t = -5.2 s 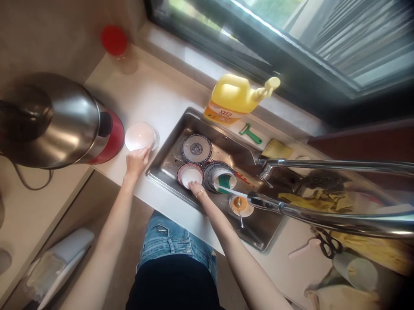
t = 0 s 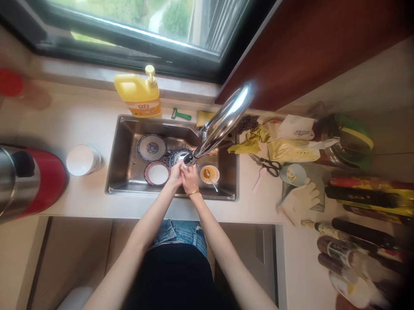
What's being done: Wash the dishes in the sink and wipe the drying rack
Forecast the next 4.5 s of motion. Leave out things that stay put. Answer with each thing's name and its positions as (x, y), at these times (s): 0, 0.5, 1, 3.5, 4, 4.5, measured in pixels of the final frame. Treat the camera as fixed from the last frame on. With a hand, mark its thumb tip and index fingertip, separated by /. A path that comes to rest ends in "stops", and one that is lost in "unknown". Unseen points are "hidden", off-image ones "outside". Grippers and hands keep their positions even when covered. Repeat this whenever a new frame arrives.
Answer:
white bowl: (182, 161) (178, 165) (167, 166) (181, 163) (181, 168) (163, 164)
right hand: (181, 171)/(178, 166) (192, 169)/(195, 163) (176, 166)/(172, 164) (189, 164)/(189, 163) (190, 162)/(185, 163) (173, 167)/(170, 163)

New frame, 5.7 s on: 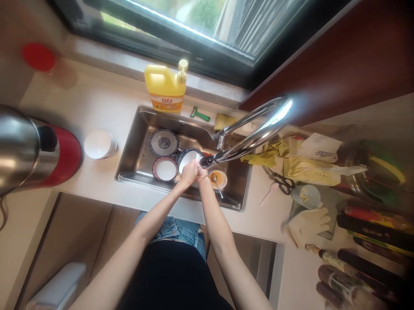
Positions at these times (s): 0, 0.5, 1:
white bowl: (190, 163) (194, 161) (176, 156)
left hand: (198, 164)/(200, 164) (197, 176)/(196, 162) (178, 159)/(178, 158)

